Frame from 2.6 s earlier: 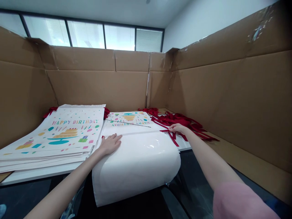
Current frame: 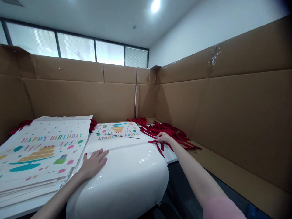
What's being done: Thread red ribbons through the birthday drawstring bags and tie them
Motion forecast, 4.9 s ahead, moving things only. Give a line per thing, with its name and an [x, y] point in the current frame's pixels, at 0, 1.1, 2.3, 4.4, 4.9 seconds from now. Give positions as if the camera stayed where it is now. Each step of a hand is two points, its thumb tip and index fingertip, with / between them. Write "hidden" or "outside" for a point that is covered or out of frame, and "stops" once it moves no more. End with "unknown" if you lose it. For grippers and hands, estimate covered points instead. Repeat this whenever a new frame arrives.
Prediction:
red satin ribbon: hidden hidden [154, 129] hidden [146, 133]
red satin ribbon: hidden hidden [162, 128] [189, 105] [174, 110]
left hand: [105, 158]/[108, 151] [104, 156]/[107, 150] [151, 130]/[151, 128] unknown
right hand: [156, 141]/[158, 139] [134, 145]/[133, 140] [160, 130]/[158, 129] [190, 105]/[189, 105] [174, 109]/[174, 111]

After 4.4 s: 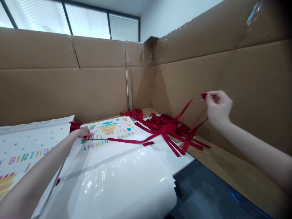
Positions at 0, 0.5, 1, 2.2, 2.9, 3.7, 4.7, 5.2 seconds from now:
red satin ribbon: hidden [143, 142] [143, 142] [106, 178] [100, 176] [120, 184] [118, 196] [141, 176]
red satin ribbon: [203, 97] [182, 107] [158, 120] hidden hidden hidden hidden hidden
right hand: [206, 96]/[204, 96] [183, 106]/[182, 108] [159, 121]/[157, 124] [105, 147]/[104, 146] [94, 184]/[111, 177] [135, 160]/[134, 147] outside/[76, 209] [100, 178]/[99, 182]

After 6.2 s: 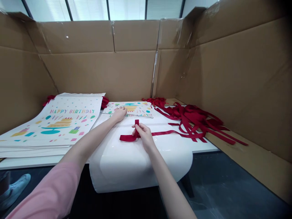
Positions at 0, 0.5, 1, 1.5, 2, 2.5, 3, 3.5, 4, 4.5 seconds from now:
red satin ribbon: [163, 133] [159, 133] [158, 134] [159, 134] [159, 134] [159, 134] [158, 134] [157, 134] [137, 140] [103, 146]
thin wire threading tool: [128, 115] hidden [23, 150] [31, 152] [38, 155] hidden [19, 162] [6, 163] hidden hidden
left hand: [124, 113]/[126, 114] [109, 109]/[111, 110] [85, 134]/[85, 136] [87, 136]/[88, 137] [91, 138]/[91, 141] [91, 138]/[91, 141] [121, 133]/[125, 134] [126, 130]/[125, 131] [99, 127]/[100, 130] [71, 129]/[74, 131]
right hand: [135, 124]/[133, 127] [132, 126]/[132, 130] [130, 129]/[129, 131] [129, 131]/[129, 132] [130, 130]/[135, 126] [130, 130]/[131, 134] [129, 131]/[131, 135] [128, 130]/[130, 134] [102, 131]/[110, 134] [99, 117]/[94, 132]

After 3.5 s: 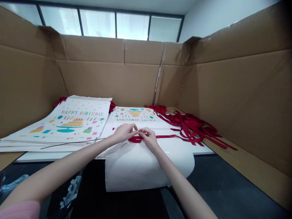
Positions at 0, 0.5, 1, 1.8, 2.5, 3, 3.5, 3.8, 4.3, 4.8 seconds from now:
red satin ribbon: [165, 136] [151, 139] [126, 141] [155, 143] [125, 122] [132, 111] [113, 122] [111, 126] [115, 121] [120, 112]
thin wire threading tool: [92, 140] [62, 137] [32, 151] [24, 156] [24, 126] [49, 121] [47, 136] [71, 127] [84, 119] [99, 111]
left hand: [139, 131]/[137, 132] [119, 127]/[119, 129] [99, 126]/[99, 128] [100, 123]/[100, 126] [51, 123]/[52, 122] [75, 119]/[74, 117] [92, 117]/[90, 119] [108, 121]/[105, 124] [113, 125]/[110, 128] [118, 120]/[116, 124]
right hand: [139, 132]/[141, 135] [121, 130]/[125, 134] [116, 118]/[112, 131] [109, 121]/[97, 135] [169, 119]/[173, 120] [133, 85]/[136, 82] [123, 123]/[125, 122] [118, 126]/[114, 127] [116, 126]/[117, 127] [120, 127]/[120, 129]

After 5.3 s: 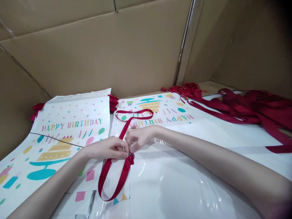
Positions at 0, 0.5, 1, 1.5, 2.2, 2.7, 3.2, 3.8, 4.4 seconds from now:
thin wire threading tool: [80, 146] [78, 148] [94, 135] [92, 132] [93, 148] [104, 150] [111, 149] [115, 150] [123, 151]
left hand: [130, 156]/[126, 161] [132, 156]/[123, 161] [135, 155]/[125, 155] [131, 153]/[127, 153] [130, 153]/[127, 155] [121, 151]/[119, 155] [125, 151]/[125, 153] stops

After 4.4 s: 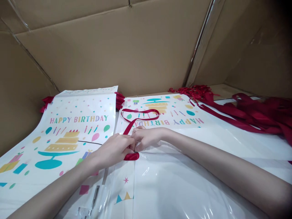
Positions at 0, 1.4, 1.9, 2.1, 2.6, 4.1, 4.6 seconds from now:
red satin ribbon: [129, 127] [132, 129] [129, 129] [129, 129] [130, 129] [128, 131] [122, 133]
thin wire threading tool: [128, 150] [134, 152] stops
left hand: [129, 148]/[130, 154] [126, 144]/[128, 149] [125, 142]/[131, 146] [127, 143]/[130, 146] [127, 141]/[129, 146] [129, 154]/[127, 155] [117, 149]/[115, 154]

